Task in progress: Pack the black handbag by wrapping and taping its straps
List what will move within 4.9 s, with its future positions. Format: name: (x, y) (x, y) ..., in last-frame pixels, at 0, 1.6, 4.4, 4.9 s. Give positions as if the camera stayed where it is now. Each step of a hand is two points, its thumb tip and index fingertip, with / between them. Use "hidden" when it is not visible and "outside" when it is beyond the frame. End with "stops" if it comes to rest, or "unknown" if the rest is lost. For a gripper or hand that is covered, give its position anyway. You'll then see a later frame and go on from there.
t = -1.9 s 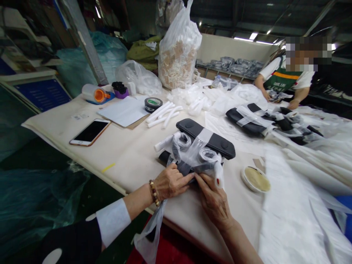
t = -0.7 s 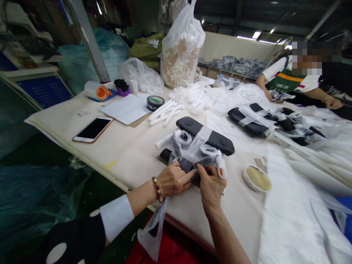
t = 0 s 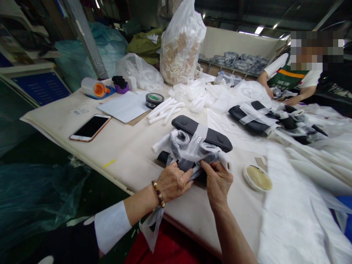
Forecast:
plastic-wrapped handbag strap: (196, 170) (202, 184) hidden hidden
right hand: (203, 161)/(204, 169) (208, 190)/(204, 184) outside outside

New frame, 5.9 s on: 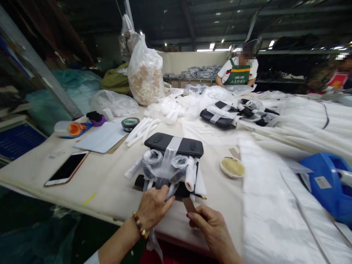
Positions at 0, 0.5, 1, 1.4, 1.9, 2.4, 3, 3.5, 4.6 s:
small brown card strip: (189, 206) (173, 208) (170, 207) (170, 209) hidden hidden hidden hidden hidden
left hand: (171, 196)/(166, 198) (168, 195)/(164, 198) (162, 190)/(164, 194) (166, 189)/(163, 188) (164, 190)/(164, 192) (168, 189)/(167, 188) (168, 188)/(169, 191) (173, 193)/(173, 191) (171, 197)/(175, 193)
right hand: (189, 213)/(193, 225) (174, 202)/(175, 210) (169, 200)/(169, 207) (170, 202)/(168, 206) (177, 197)/(177, 197) (178, 193)/(178, 193) (176, 195)/(178, 194) (178, 194)/(179, 192) (177, 190)/(181, 189)

